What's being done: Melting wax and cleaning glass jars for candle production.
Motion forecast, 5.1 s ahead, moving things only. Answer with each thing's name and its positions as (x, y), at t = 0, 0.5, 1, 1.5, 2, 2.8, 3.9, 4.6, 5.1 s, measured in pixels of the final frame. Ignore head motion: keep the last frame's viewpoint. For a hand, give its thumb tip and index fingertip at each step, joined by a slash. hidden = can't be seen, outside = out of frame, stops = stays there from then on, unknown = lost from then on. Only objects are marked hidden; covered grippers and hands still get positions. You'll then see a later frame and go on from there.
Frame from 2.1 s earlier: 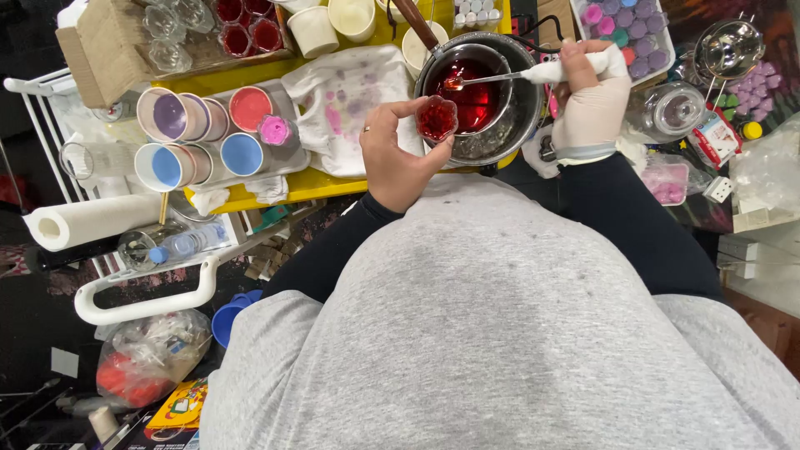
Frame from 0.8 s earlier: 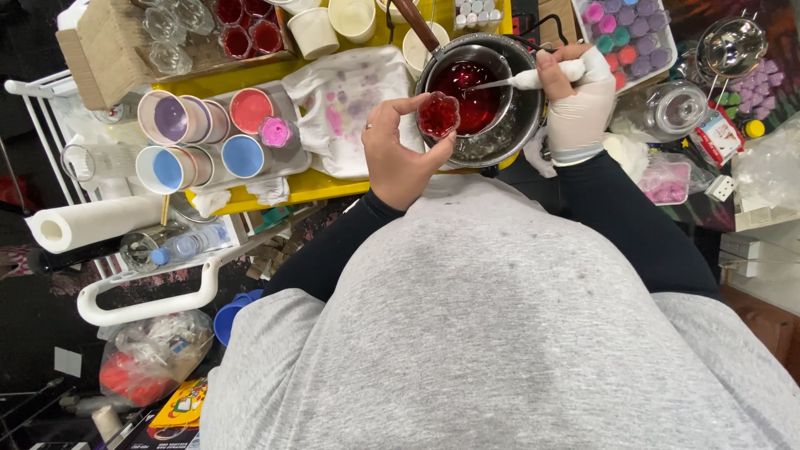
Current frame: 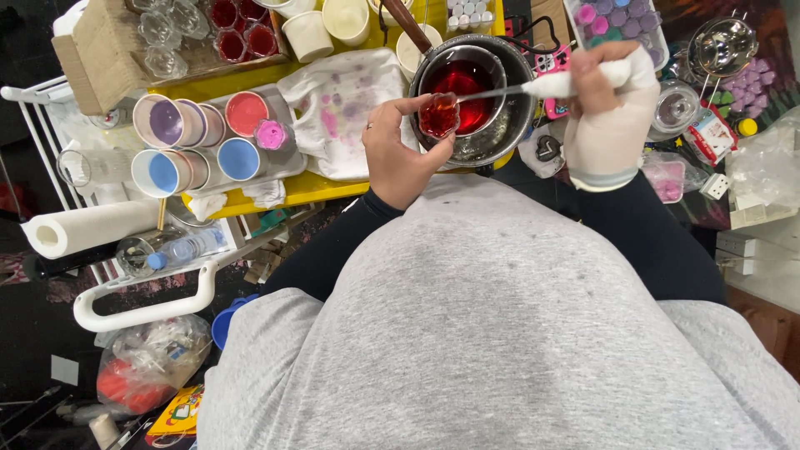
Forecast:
long metal spoon with white wrapped handle: (528, 87) (550, 80) (505, 80) (537, 63) (523, 122) (512, 81) (526, 116) (515, 87) (538, 88)
right hand: (585, 62)/(588, 72) (599, 69)/(608, 76) (536, 52)/(543, 53) (593, 31)/(596, 40) (555, 125)/(573, 135) (547, 53)/(552, 60) (564, 112)/(576, 118) (551, 62)/(557, 66) (591, 63)/(597, 67)

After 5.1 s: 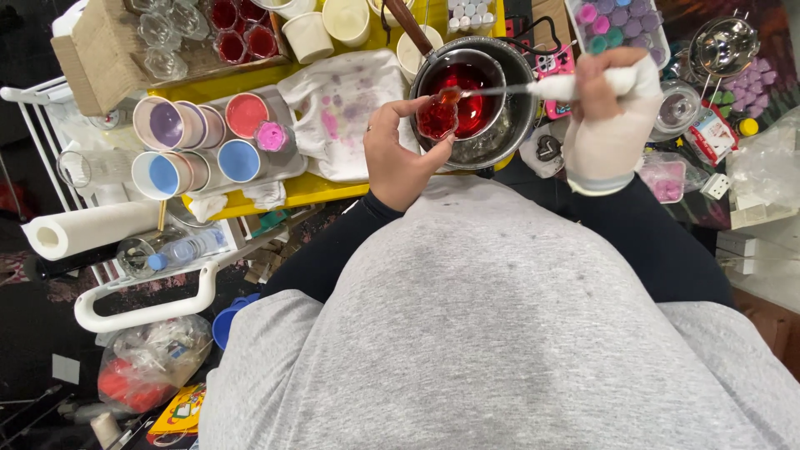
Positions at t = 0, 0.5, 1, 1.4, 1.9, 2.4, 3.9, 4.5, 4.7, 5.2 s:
small scalloped glass jar of red wax: (436, 117) (434, 117) (418, 113) (419, 104) (445, 87) (448, 84) (483, 80) (472, 82) (472, 83) (486, 74)
long metal spoon with white wrapped handle: (535, 89) (549, 82) (517, 94) (534, 77) (521, 87) (557, 72) (598, 62) (555, 62) (560, 57) (576, 60)
left hand: (444, 136)/(422, 106) (443, 134)/(419, 105) (431, 131)/(403, 100) (430, 123)/(405, 90) (452, 110)/(433, 72) (456, 104)/(435, 69) (490, 101)/(470, 67) (483, 101)/(458, 70) (482, 101)/(457, 73) (493, 94)/(469, 63)
right hand: (588, 64)/(594, 68) (590, 73)/(593, 79) (549, 69)/(555, 71) (579, 51)/(584, 57) (557, 83)/(565, 79) (583, 69)/(590, 72) (635, 61)/(643, 67) (591, 32)/(592, 39) (607, 24)/(609, 29) (615, 51)/(621, 50)

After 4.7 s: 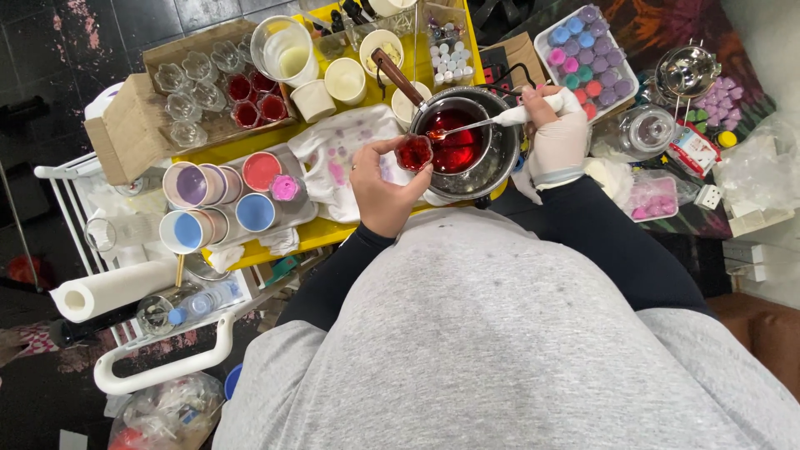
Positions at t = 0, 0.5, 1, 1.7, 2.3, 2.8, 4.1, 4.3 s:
right hand: (529, 92)/(533, 95) (522, 125)/(528, 124) (520, 103)/(527, 105) (544, 82)/(548, 88) (539, 131)/(542, 130) (508, 105)/(512, 108) (519, 101)/(526, 104) (506, 98)/(513, 101)

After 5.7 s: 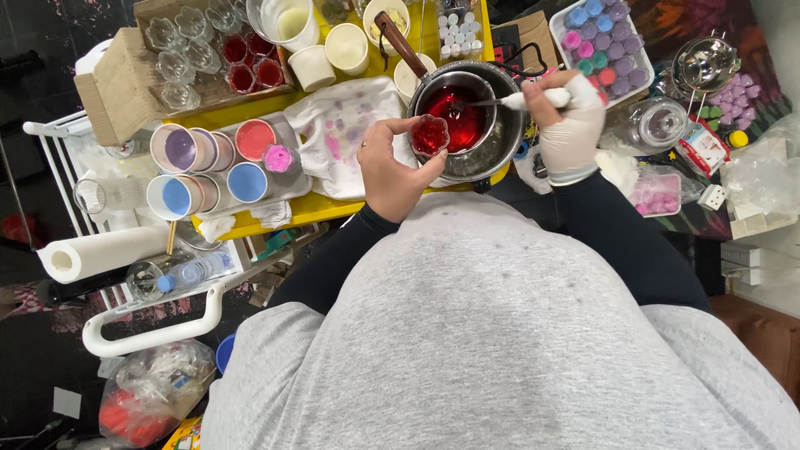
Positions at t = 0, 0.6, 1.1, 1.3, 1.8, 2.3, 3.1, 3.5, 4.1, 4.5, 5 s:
long metal spoon with white wrapped handle: (505, 101) (521, 90) (505, 128) (517, 128) (501, 106) (519, 103) (508, 102) (499, 105) (507, 126) (526, 101) (500, 107)
right hand: (528, 85)/(536, 90) (562, 64)/(567, 70) (540, 122)/(547, 128) (549, 134)/(560, 137) (526, 88)/(533, 92) (565, 82)/(566, 88) (525, 93)/(534, 97) (533, 82)/(539, 87) (545, 118)/(551, 129) (559, 90)/(567, 92) (532, 86)/(538, 90)

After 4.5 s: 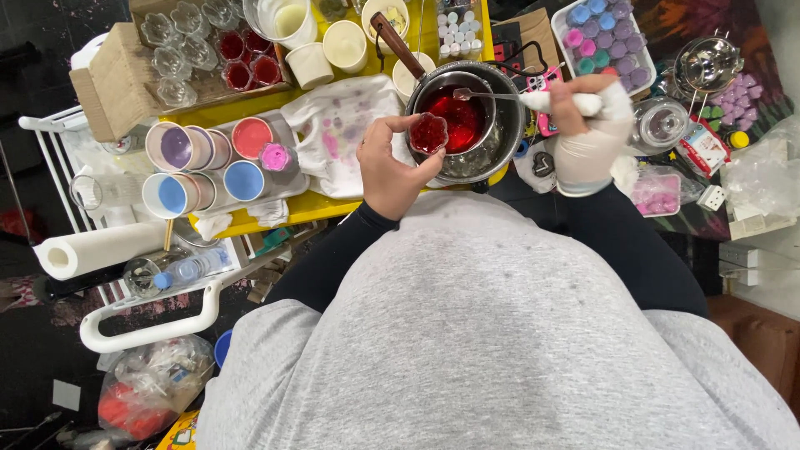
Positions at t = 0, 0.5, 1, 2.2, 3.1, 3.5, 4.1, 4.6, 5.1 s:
long metal spoon with white wrapped handle: (525, 99) (499, 104) (516, 109) (507, 97) (527, 110) (499, 103) (520, 100) (506, 133) (550, 100)
right hand: (558, 87)/(566, 90) (531, 83)/(537, 88) (565, 89)/(568, 94) (545, 73)/(550, 77) (566, 106)/(572, 117) (524, 82)/(532, 89) (568, 76)/(572, 81) (533, 133)/(549, 139) (608, 87)/(609, 94)

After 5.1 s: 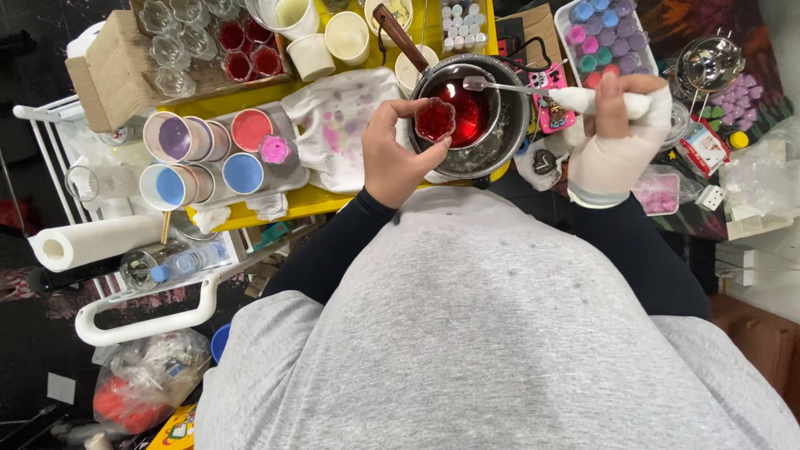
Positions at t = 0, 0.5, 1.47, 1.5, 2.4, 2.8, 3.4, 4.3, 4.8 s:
small scalloped glass jar of red wax: (434, 120) (416, 125) (418, 124) (419, 124) (432, 116) (427, 122) (429, 124) (425, 121) (426, 127)
long metal spoon with white wrapped handle: (552, 95) (510, 100) (519, 87) (522, 87) (539, 87) (503, 99) (527, 92) (501, 96) (520, 87)
left hand: (442, 139)/(421, 107) (416, 154)/(419, 105) (427, 143)/(405, 108) (428, 143)/(406, 108) (442, 136)/(421, 104) (435, 140)/(415, 106) (436, 143)/(415, 111) (434, 138)/(413, 105) (435, 146)/(413, 113)
right hand: (612, 82)/(613, 90) (538, 98)/(545, 95) (563, 69)/(565, 75) (567, 68)/(569, 74) (581, 78)/(587, 86) (531, 79)/(536, 85) (583, 69)/(585, 77) (527, 81)/(535, 85) (566, 62)/(572, 69)

